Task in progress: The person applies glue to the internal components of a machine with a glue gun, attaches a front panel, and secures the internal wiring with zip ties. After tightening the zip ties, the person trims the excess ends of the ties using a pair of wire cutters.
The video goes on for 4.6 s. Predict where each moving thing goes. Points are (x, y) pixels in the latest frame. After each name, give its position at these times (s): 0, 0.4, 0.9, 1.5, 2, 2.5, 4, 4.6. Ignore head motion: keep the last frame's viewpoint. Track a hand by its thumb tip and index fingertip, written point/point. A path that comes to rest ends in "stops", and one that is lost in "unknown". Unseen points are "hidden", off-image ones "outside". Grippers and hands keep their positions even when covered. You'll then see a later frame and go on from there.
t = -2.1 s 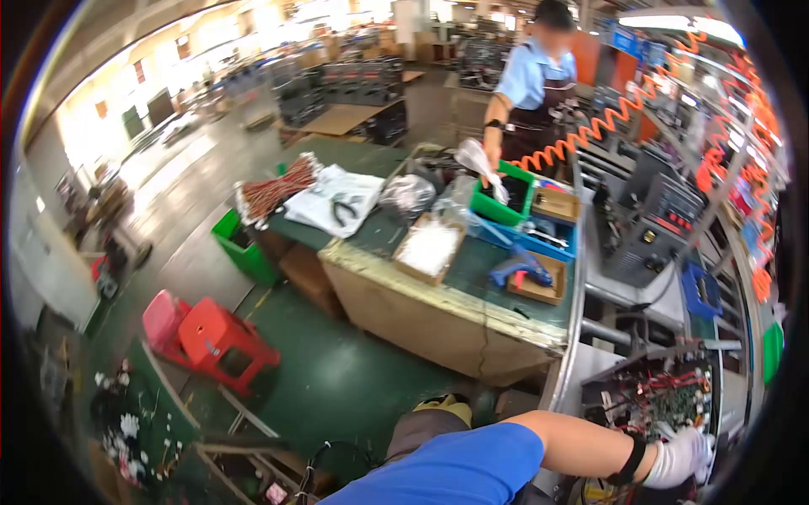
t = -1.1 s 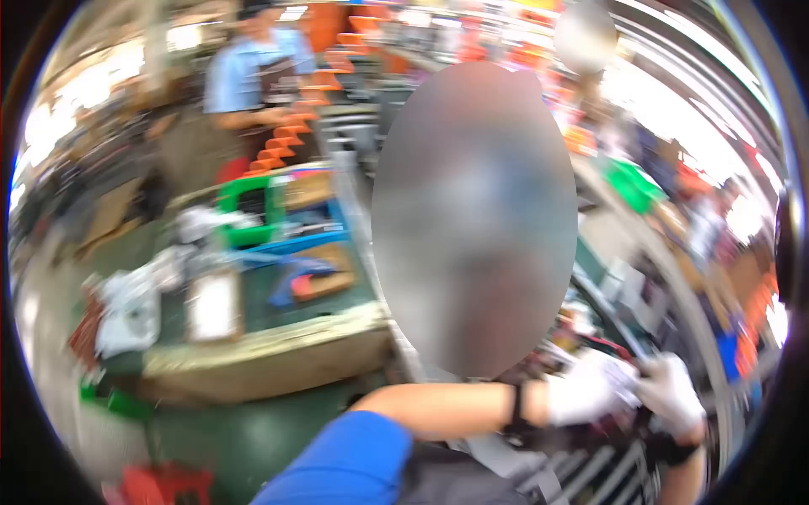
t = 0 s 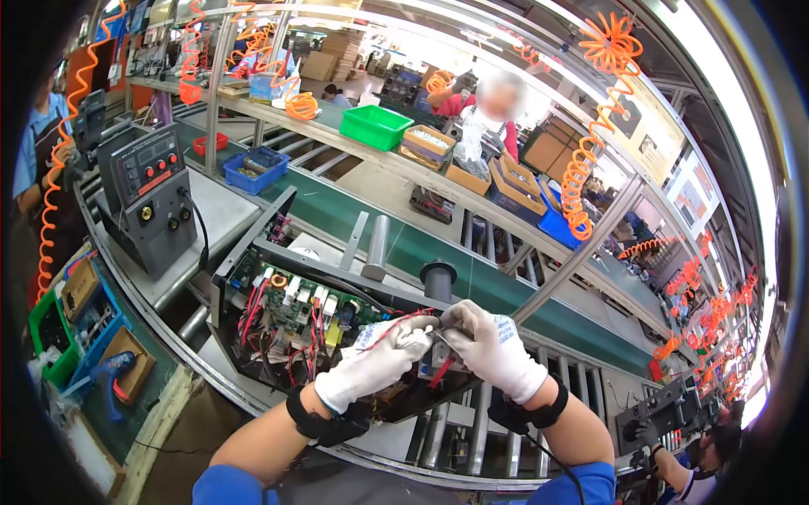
bunch of white zip ties: (415, 336) (414, 336) (416, 331) (416, 325) hidden hidden (296, 350) (349, 324)
white zip tie: (436, 328) (439, 327) (437, 323) (427, 327) (436, 351) (436, 351) (436, 351) hidden
white zip tie: hidden hidden hidden hidden hidden (353, 395) (349, 359) (375, 318)
left hand: (431, 338)/(438, 327) (425, 341)/(419, 335) (433, 345)/(433, 341) (422, 322)/(411, 319) (387, 444)/(404, 427) (294, 366)/(307, 354) (324, 349)/(337, 338) (354, 325)/(361, 310)
right hand: (454, 329)/(450, 321) (456, 327)/(448, 319) (448, 338)/(443, 326) (424, 377)/(426, 368) (402, 445)/(394, 427) (392, 423)/(400, 414) (350, 375)/(352, 362) (393, 327)/(398, 296)

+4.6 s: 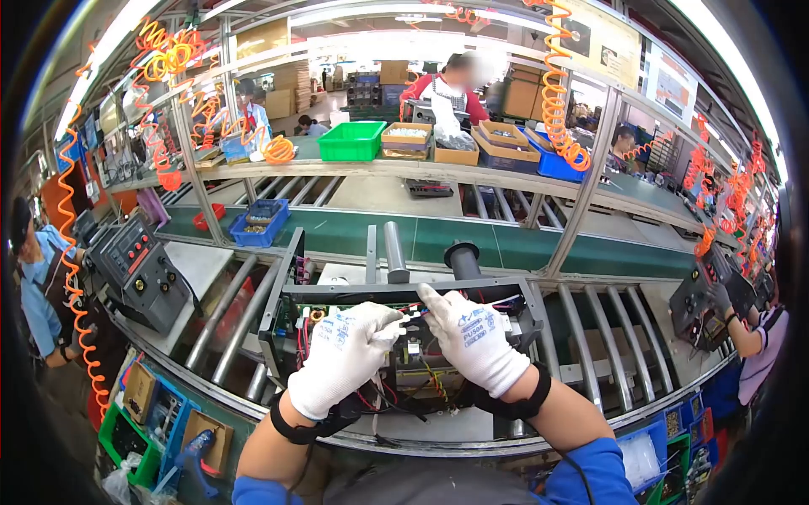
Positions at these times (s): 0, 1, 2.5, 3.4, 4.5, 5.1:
bunch of white zip ties: (389, 331) hidden hidden (473, 369) (368, 428) (292, 406)
white zip tie: (411, 317) (426, 316) (426, 313) hidden (472, 313) (472, 313)
white zip tie: hidden hidden hidden hidden (381, 415) (320, 425)
left hand: (393, 330)/(396, 314) (429, 337)/(424, 329) (432, 322)/(422, 316) (474, 356)/(469, 341) (368, 437)/(368, 438) (298, 405)/(296, 392)
right hand: (431, 319)/(425, 290) (433, 319)/(424, 308) (440, 322)/(428, 310) (440, 329)/(433, 310) (392, 410)/(384, 397) (317, 400)/(313, 377)

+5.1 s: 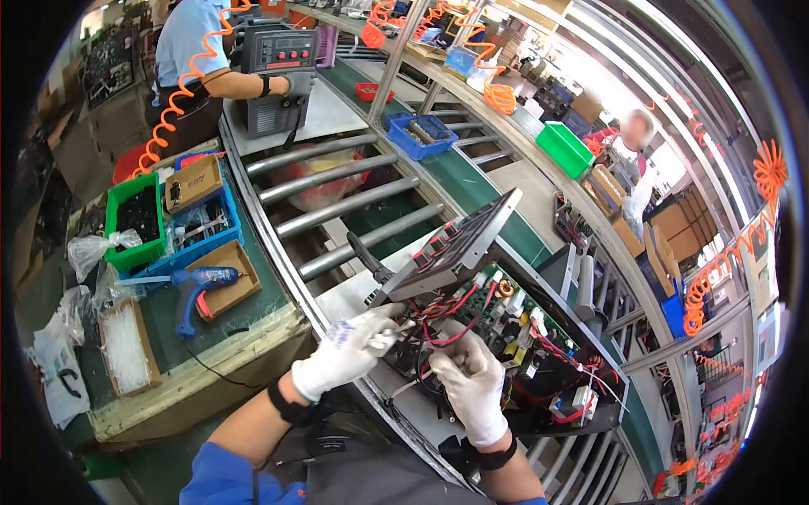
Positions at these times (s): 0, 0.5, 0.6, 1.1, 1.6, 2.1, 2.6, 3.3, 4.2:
bunch of white zip ties: (383, 338) (387, 344) (388, 344) (395, 343) (404, 341) (414, 339) (415, 339) hidden (327, 353)
white zip tie: (411, 383) (407, 334) (408, 333) (422, 336) (437, 338) (433, 343) (432, 342) (429, 346) (425, 348)
left hand: (393, 343)/(399, 329) (390, 344)/(396, 331) (391, 344)/(395, 330) (414, 324)/(424, 310) (422, 342)/(429, 331) (422, 345)/(420, 334) (423, 346)/(421, 332) (424, 335)/(425, 316) (343, 364)/(347, 363)
right hand: (432, 359)/(443, 334) (426, 320)/(433, 322) (422, 322)/(428, 323) (443, 325)/(444, 312) (437, 345)/(442, 340) (440, 343)/(441, 335) (435, 350)/(434, 340) (453, 357)/(443, 356) (427, 405)/(428, 401)

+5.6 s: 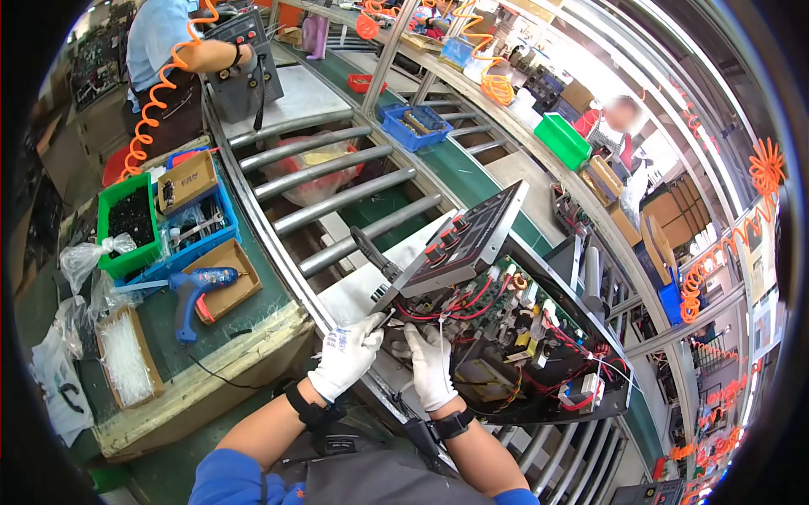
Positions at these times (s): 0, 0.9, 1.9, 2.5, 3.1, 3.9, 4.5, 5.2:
bunch of white zip ties: hidden (336, 324) hidden (398, 328) (398, 327) hidden hidden (383, 373)
white zip tie: (389, 318) (413, 321) (408, 332) (411, 333) (408, 336) (405, 341) (433, 361) (433, 361)
left hand: (379, 332)/(381, 317) (404, 324)/(409, 302) (398, 337)/(404, 327) (406, 329)/(397, 320) (405, 331)/(397, 321) (410, 339)/(407, 306) (386, 397)/(381, 393) (387, 381)/(395, 379)
right hand: (410, 326)/(403, 327) (408, 328)/(407, 320) (412, 335)/(411, 331) (417, 341)/(417, 334) (411, 345)/(412, 337) (415, 359)/(413, 354) (418, 422)/(414, 404) (457, 434)/(455, 429)

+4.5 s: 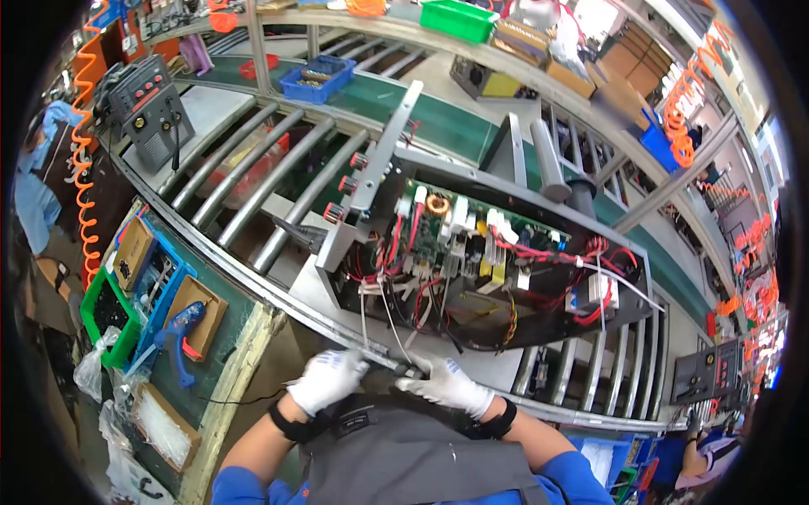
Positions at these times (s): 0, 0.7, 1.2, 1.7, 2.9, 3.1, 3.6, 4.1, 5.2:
bunch of white zip ties: hidden (353, 338) (392, 342) (429, 339) (406, 357) (403, 365) (391, 370) (405, 363) hidden
white zip tie: hidden hidden hidden (448, 334) (429, 352) (421, 353) (429, 355) (420, 347) hidden
left hand: (363, 363)/(360, 359) (360, 345)/(369, 339) (406, 347)/(410, 340) (444, 344)/(445, 342) (415, 364)/(412, 364) (411, 370)/(409, 369) (401, 374)/(399, 370) (416, 367)/(411, 364) (421, 338)/(420, 336)
right hand: (396, 381)/(388, 363) (452, 378)/(449, 372) (433, 354)/(455, 315) (436, 349)/(448, 326) (456, 366)/(454, 351) (427, 361)/(425, 352) (436, 375)/(438, 374) (423, 351)/(423, 342) (463, 348)/(460, 343)

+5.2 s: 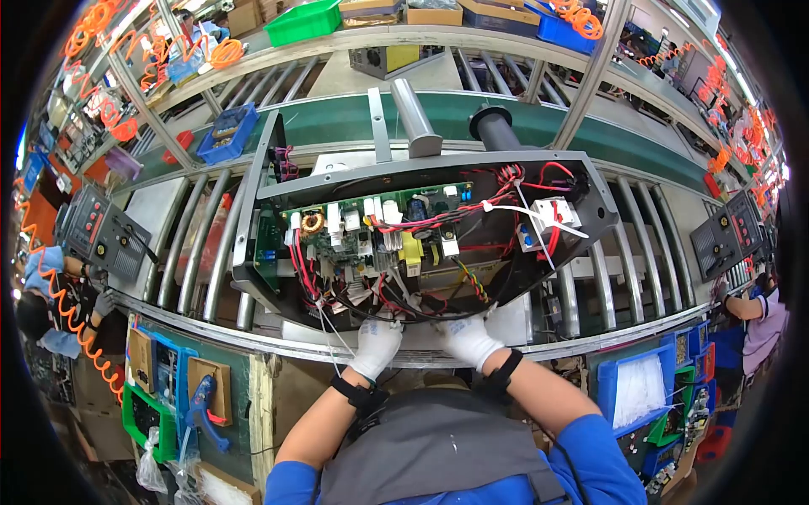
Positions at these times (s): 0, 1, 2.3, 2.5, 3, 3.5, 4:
white zip tie: hidden (415, 384) (425, 338) hidden hidden hidden hidden
left hand: (396, 329)/(395, 328) (394, 345)/(385, 341) (403, 325)/(405, 316) (417, 345)/(416, 332) (421, 339)/(414, 332) (410, 324)/(419, 316) (404, 321)/(407, 321)
right hand: (438, 324)/(435, 320) (424, 362)/(424, 365) (434, 338)/(428, 343) (437, 336)/(429, 341) (434, 334)/(432, 332) (454, 327)/(448, 325) (440, 322)/(433, 315)

